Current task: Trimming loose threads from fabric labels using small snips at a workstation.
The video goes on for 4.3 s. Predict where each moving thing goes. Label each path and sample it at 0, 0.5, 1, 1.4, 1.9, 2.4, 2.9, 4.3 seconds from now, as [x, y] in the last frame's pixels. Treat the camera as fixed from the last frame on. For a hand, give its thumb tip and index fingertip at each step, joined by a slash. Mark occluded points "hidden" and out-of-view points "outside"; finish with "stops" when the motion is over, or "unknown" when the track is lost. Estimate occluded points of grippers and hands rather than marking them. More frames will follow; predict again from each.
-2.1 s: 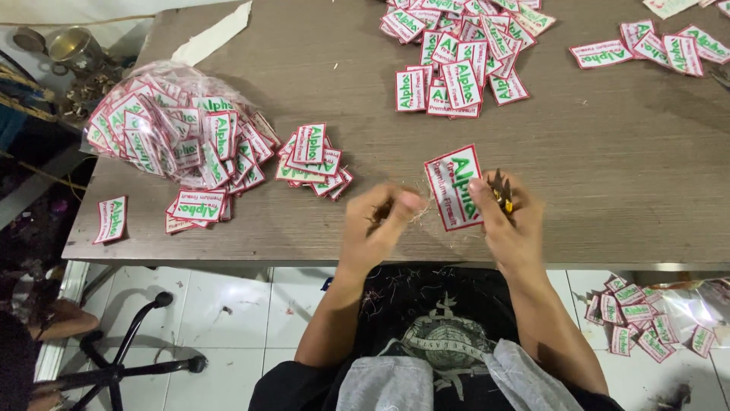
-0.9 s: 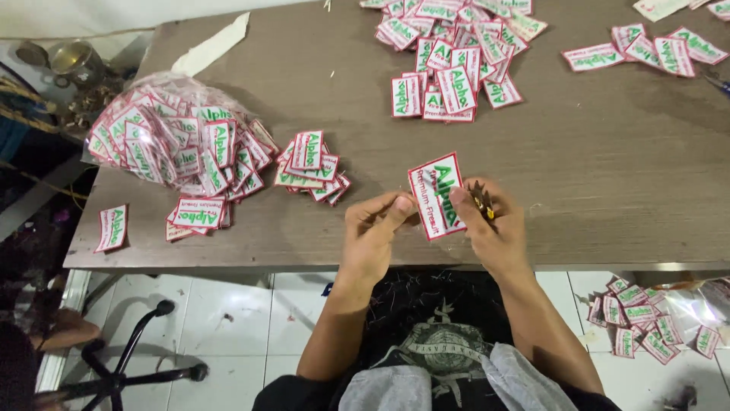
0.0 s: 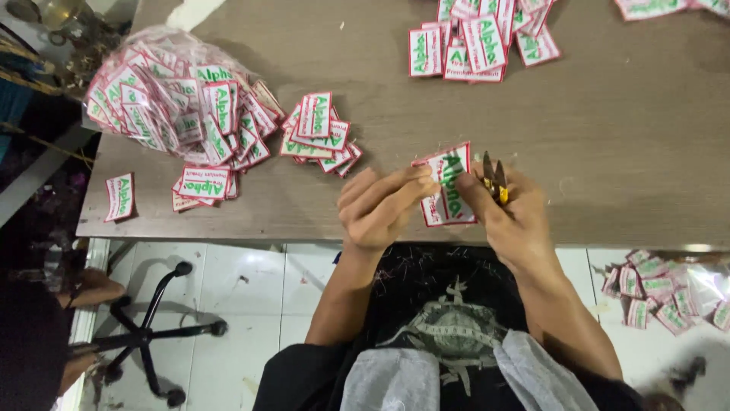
white Alpha fabric label with red border: [447, 186] [441, 183] [439, 184] [444, 184] [440, 174] [439, 178] [445, 188] [455, 210]
yellow-handled thread snips: [495, 183] [489, 189] [487, 189] [488, 193] [491, 181] [479, 190] [490, 193] [513, 195]
left hand: [432, 185]/[432, 186] [408, 173]/[418, 163] [410, 183]/[419, 183] [423, 184]/[426, 179] [424, 175]/[424, 178] [422, 183]/[425, 180] [426, 189]/[431, 193] [378, 171]/[388, 178]
right hand: [462, 173]/[467, 200] [460, 179]/[463, 196] [458, 176]/[461, 188] [461, 180]/[461, 191] [455, 178]/[486, 165] [468, 188]/[486, 182] [472, 192]/[498, 185] [473, 187]/[477, 211]

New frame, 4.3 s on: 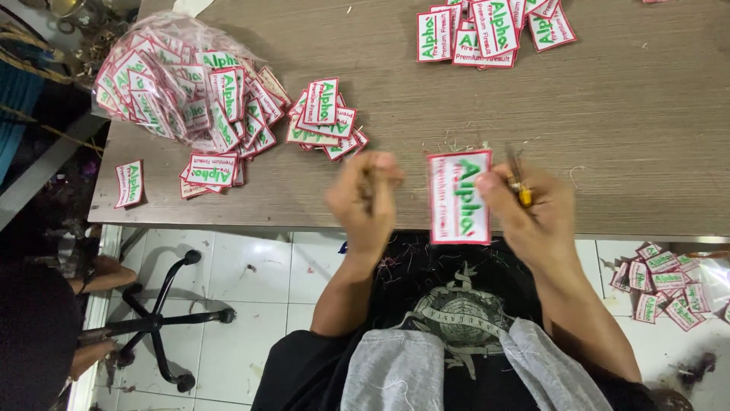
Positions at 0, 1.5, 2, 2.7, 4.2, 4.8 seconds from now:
white Alpha fabric label with red border: [460, 198] [458, 190] [460, 193] [450, 205] [455, 205] [443, 213]
yellow-handled thread snips: [519, 182] [491, 184] [497, 183] [490, 186] [498, 213] [589, 158]
left hand: [381, 158]/[392, 165] [433, 176]/[446, 166] [439, 183]/[449, 171] [436, 177]/[442, 173] [443, 191]/[451, 180] [431, 194]/[440, 182]
right hand: [478, 174]/[482, 198] [477, 185]/[506, 174] [473, 180]/[505, 169] [475, 180]/[498, 171] [454, 203]/[491, 173] [566, 136]/[572, 139]

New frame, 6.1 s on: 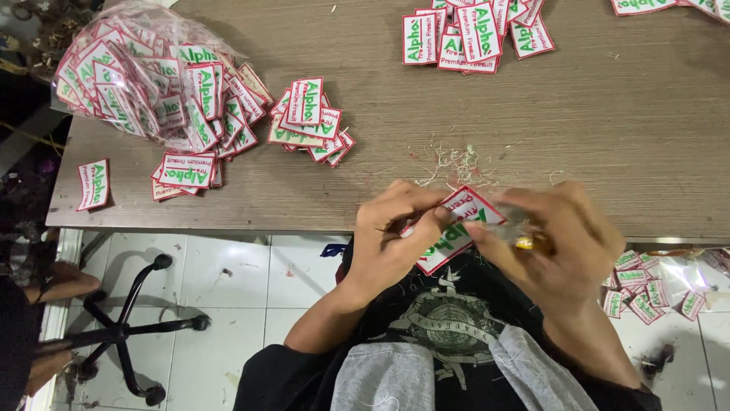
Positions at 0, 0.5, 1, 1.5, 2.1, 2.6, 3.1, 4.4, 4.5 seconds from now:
white Alpha fabric label with red border: [448, 228] [443, 230] [446, 223] [446, 225] [439, 229] [433, 230] [431, 226] [429, 239] [430, 238]
yellow-handled thread snips: [519, 235] [594, 172] [509, 210] [507, 207] [505, 211] [503, 217] [512, 211] [501, 220] [499, 216]
left hand: [443, 211]/[453, 210] [439, 211]/[446, 208] [440, 205]/[451, 190] [449, 203]/[453, 208] [443, 203]/[450, 198] [442, 208]/[446, 213] [439, 203]/[443, 206] [442, 216]/[449, 219] [443, 215]/[450, 217]
right hand: [469, 225]/[502, 200] [571, 146]/[573, 155] [488, 209]/[523, 204] [485, 205]/[510, 206] [493, 209]/[513, 221] [482, 219]/[523, 216] [490, 219]/[523, 205] [476, 227]/[522, 219] [479, 225]/[518, 211]

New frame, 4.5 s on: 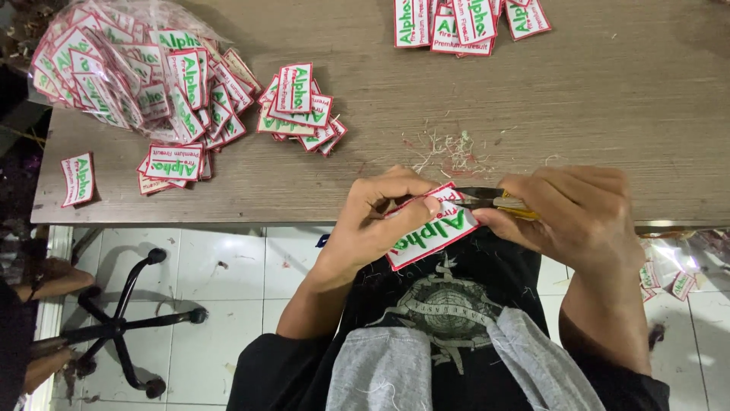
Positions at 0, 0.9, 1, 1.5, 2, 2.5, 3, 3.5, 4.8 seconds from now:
white Alpha fabric label with red border: [425, 227] [429, 218] [431, 196] [414, 165] [424, 175] [440, 190] [422, 204] [427, 206] [443, 212]
yellow-handled thread snips: [495, 202] [489, 215] [508, 204] [509, 185] [494, 183] [541, 196] [524, 184] [532, 200] [516, 205]
left hand: [438, 203]/[446, 204] [445, 201]/[454, 188] [417, 188]/[435, 159] [450, 175]/[440, 186] [453, 189]/[443, 186] [462, 209]/[461, 199] [450, 205]/[431, 229] [455, 207]/[456, 209] [474, 217]/[478, 212]
right hand: [475, 212]/[515, 197] [461, 222]/[479, 221] [471, 193]/[476, 197] [490, 188]/[504, 164] [477, 190]/[497, 173] [488, 200]/[494, 172] [534, 191]/[514, 202] [513, 194]/[526, 216] [494, 200]/[518, 220]

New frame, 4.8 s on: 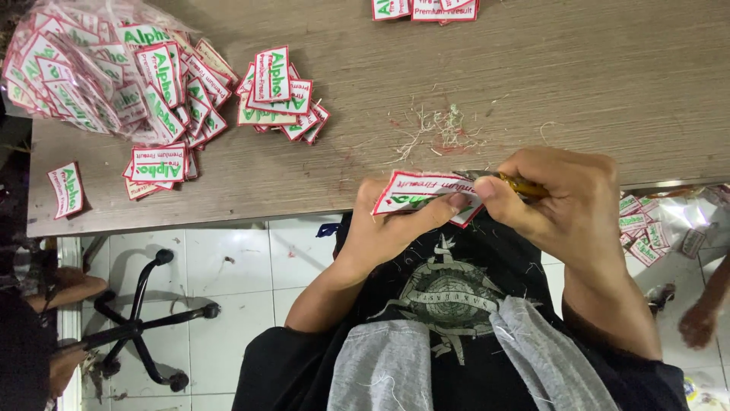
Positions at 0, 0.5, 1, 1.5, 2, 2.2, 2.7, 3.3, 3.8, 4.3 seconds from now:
white Alpha fabric label with red border: [429, 196] [439, 201] [451, 201] [460, 213] [470, 220] [466, 218] [480, 222] [447, 202] [454, 218] [463, 216]
yellow-handled thread snips: [505, 183] [507, 188] [538, 188] [507, 195] [506, 196] [509, 196] [509, 186] [509, 160] [491, 197] [505, 194]
left hand: [461, 199]/[465, 192] [470, 205]/[469, 202] [445, 187]/[445, 191] [453, 200]/[458, 194] [463, 206]/[469, 197] [457, 201]/[445, 219] [472, 204]/[439, 231] [433, 192]/[431, 191] [439, 202]/[443, 195] [453, 204]/[458, 198]
right hand: [481, 179]/[509, 198] [481, 182]/[509, 203] [483, 188]/[494, 189] [486, 195]/[512, 217] [488, 192]/[519, 221] [484, 197]/[518, 221] [465, 208]/[462, 178] [512, 173]/[509, 188] [470, 200]/[507, 221] [467, 224]/[476, 205]

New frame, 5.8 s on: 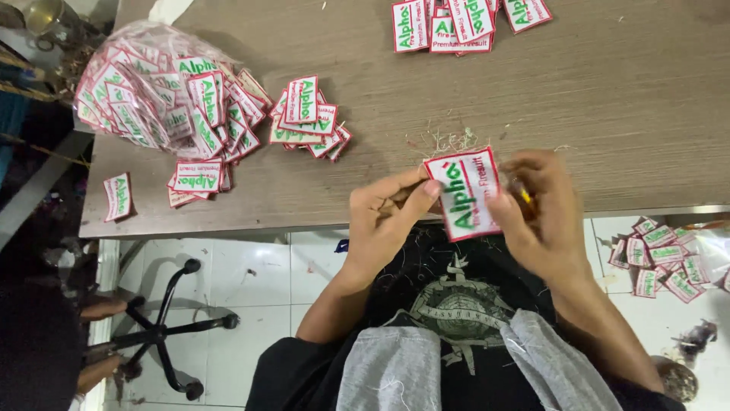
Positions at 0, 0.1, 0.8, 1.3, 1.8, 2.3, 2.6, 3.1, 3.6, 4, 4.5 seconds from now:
white Alpha fabric label with red border: [467, 194] [462, 198] [470, 216] [472, 219] [476, 215] [477, 208] [481, 199] [479, 202] [474, 205] [477, 205] [469, 206]
yellow-handled thread snips: [522, 196] [531, 192] [495, 221] [506, 220] [514, 214] [514, 216] [509, 212] [506, 217] [496, 219] [493, 215] [514, 213]
left hand: [434, 187]/[442, 169] [431, 188]/[435, 170] [446, 215]/[450, 217] [449, 211]/[458, 200] [449, 208]/[455, 196] [450, 207]/[450, 204] [461, 215]/[460, 199] [459, 208]/[465, 210] [453, 211]/[457, 204] [456, 212]/[459, 200] [447, 205]/[455, 194]
right hand: [492, 195]/[506, 166] [515, 207]/[534, 187] [476, 225]/[507, 226] [485, 220]/[517, 230] [489, 216]/[528, 215] [487, 220]/[535, 224] [485, 218]/[533, 215] [481, 220]/[522, 219] [477, 224]/[510, 232] [474, 224]/[510, 228] [490, 216]/[524, 217]

